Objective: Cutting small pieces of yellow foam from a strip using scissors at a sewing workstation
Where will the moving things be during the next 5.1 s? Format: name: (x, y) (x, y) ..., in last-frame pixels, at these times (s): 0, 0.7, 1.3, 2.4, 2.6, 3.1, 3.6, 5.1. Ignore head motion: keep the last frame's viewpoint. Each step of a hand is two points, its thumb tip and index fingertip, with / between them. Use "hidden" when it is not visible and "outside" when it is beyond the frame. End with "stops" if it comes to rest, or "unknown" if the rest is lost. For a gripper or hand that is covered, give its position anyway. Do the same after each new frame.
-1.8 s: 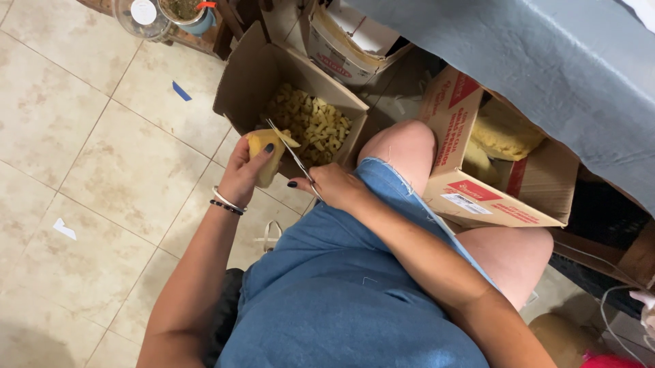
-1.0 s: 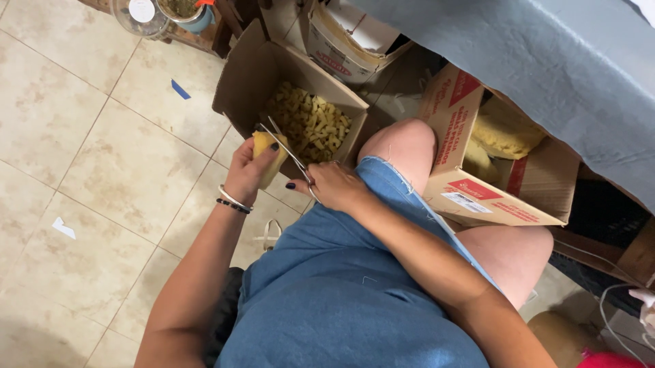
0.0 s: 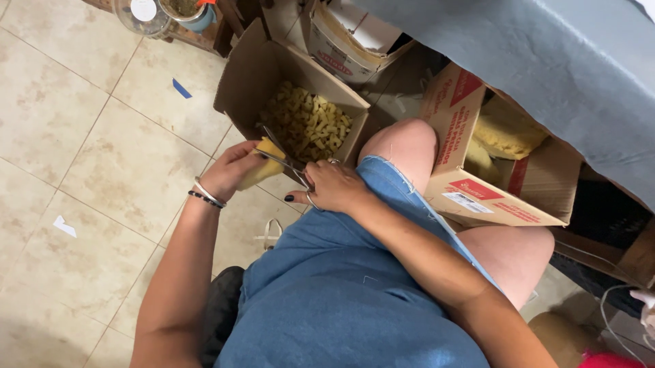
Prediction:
yellow foam chunk: (265, 164) (264, 156) (269, 157) (252, 141) (251, 142) (263, 143) (261, 141) (263, 153)
metal scissors: (293, 168) (299, 161) (297, 167) (299, 154) (286, 156) (290, 161) stops
left hand: (266, 155)/(273, 147) (270, 158)/(263, 147) (272, 158)/(273, 147) (261, 155)/(242, 129) (261, 152)/(246, 117) (276, 153)/(266, 128) (273, 147)/(264, 127) (262, 148)/(263, 133)
right hand: (287, 196)/(315, 186) (291, 185)/(320, 188) (294, 191)/(318, 188) (287, 178)/(309, 179) (273, 183)/(294, 181) (279, 184)/(302, 183) (283, 175)/(305, 183) (282, 188)/(309, 181)

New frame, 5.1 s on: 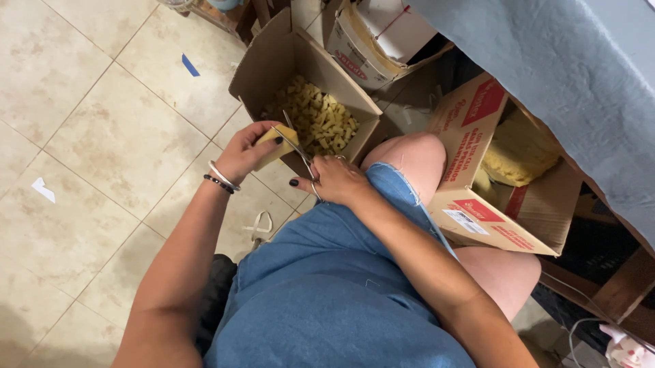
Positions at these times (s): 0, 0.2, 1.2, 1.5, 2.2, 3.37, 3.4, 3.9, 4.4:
yellow foam chunk: (276, 144) (277, 143) (275, 135) (283, 139) (292, 148) (280, 147) (279, 145) (282, 155) (282, 150)
left hand: (278, 139)/(280, 124) (279, 137)/(280, 126) (271, 129)/(268, 114) (288, 140)/(281, 121) (295, 144)/(292, 134) (283, 143)/(281, 132) (282, 142)/(279, 130) (289, 155)/(289, 150) (286, 149)/(287, 144)
right hand: (293, 182)/(319, 178) (297, 173)/(320, 177) (294, 183)/(310, 181) (292, 180)/(312, 180) (297, 174)/(313, 178) (300, 170)/(315, 180) (300, 170)/(315, 180) (294, 187)/(319, 181) (299, 174)/(321, 184)

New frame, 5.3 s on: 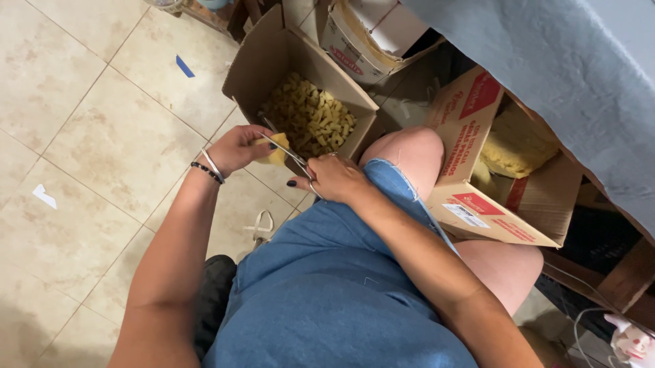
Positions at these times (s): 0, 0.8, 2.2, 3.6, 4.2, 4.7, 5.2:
yellow foam chunk: (273, 149) (268, 139) (267, 135) (279, 145) (272, 140) stops
left hand: (275, 148)/(277, 143) (272, 140)/(273, 128) (264, 129)/(264, 116) (283, 153)/(284, 140) (275, 147)/(273, 128) (278, 152)/(278, 140) (278, 146)/(275, 136)
right hand: (290, 182)/(316, 180) (293, 173)/(314, 181) (289, 180)/(314, 179) (291, 180)/(316, 175) (296, 169)/(315, 179) (291, 188)/(316, 179) (294, 173)/(318, 180)

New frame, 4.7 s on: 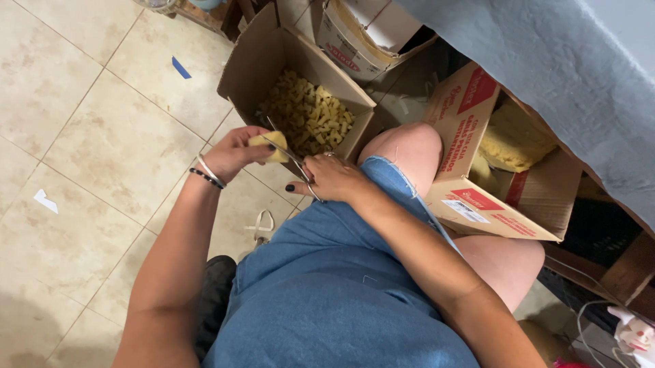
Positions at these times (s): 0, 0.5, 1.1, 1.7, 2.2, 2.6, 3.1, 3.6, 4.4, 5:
yellow foam chunk: (270, 146) (271, 142) (265, 133) (272, 134) (265, 131) (271, 138) (269, 133) (276, 144) stops
left hand: (275, 152)/(274, 140) (274, 146)/(271, 135) (266, 137)/(263, 121) (274, 140)/(271, 124) (266, 134)/(263, 111) (275, 142)/(271, 129) (267, 135)/(267, 115) (279, 146)/(281, 130) (274, 150)/(265, 133) (278, 144)/(269, 127)
right hand: (288, 188)/(313, 178) (291, 172)/(315, 179) (290, 181)/(308, 180) (292, 168)/(314, 176) (289, 180)/(315, 177) (297, 178)/(314, 173) (290, 172)/(315, 176) (290, 176)/(318, 176) (288, 188)/(315, 180) (293, 170)/(315, 180)

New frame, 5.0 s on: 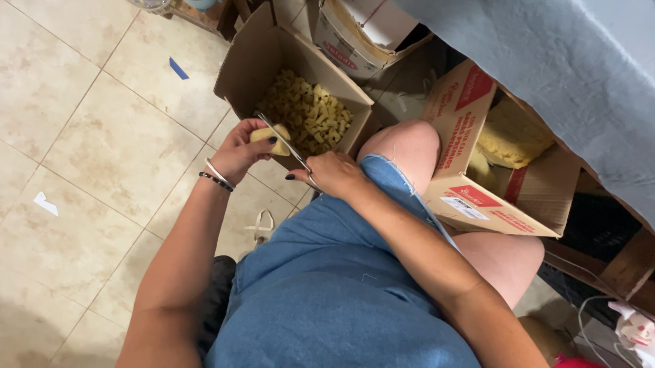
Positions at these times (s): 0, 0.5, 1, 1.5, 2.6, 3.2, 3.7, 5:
yellow foam chunk: (271, 140) (263, 129) (269, 133) (261, 129) (266, 132) (272, 136) stops
left hand: (275, 143)/(266, 126) (269, 138)/(259, 118) (277, 141)/(268, 123) (267, 133)/(256, 120) (272, 138)/(265, 122) (275, 139)/(269, 125) (281, 143)/(276, 131) (272, 137)/(272, 130)
right hand: (290, 169)/(313, 179) (287, 180)/(308, 181) (287, 168)/(312, 178) (285, 178)/(311, 179) (285, 180)/(312, 182) (290, 163)/(314, 177) (285, 177)/(312, 177) (286, 182)/(315, 176)

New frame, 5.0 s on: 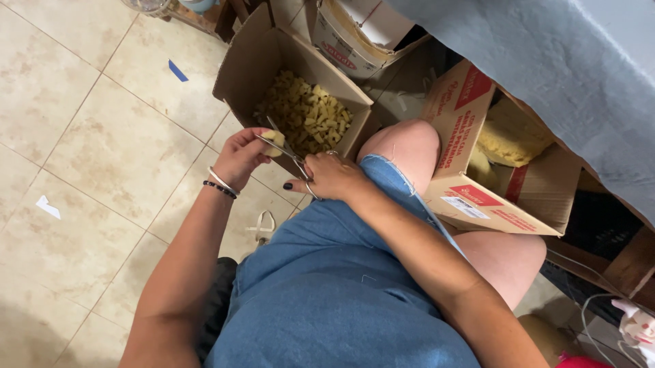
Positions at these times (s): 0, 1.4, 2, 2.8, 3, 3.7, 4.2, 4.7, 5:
right hand: (285, 185)/(314, 179) (289, 177)/(315, 180) (288, 179)/(315, 181) (292, 167)/(315, 179) (295, 173)/(314, 179) (292, 170)/(315, 181) (287, 182)/(314, 184) (291, 169)/(315, 179) (290, 171)/(313, 177)

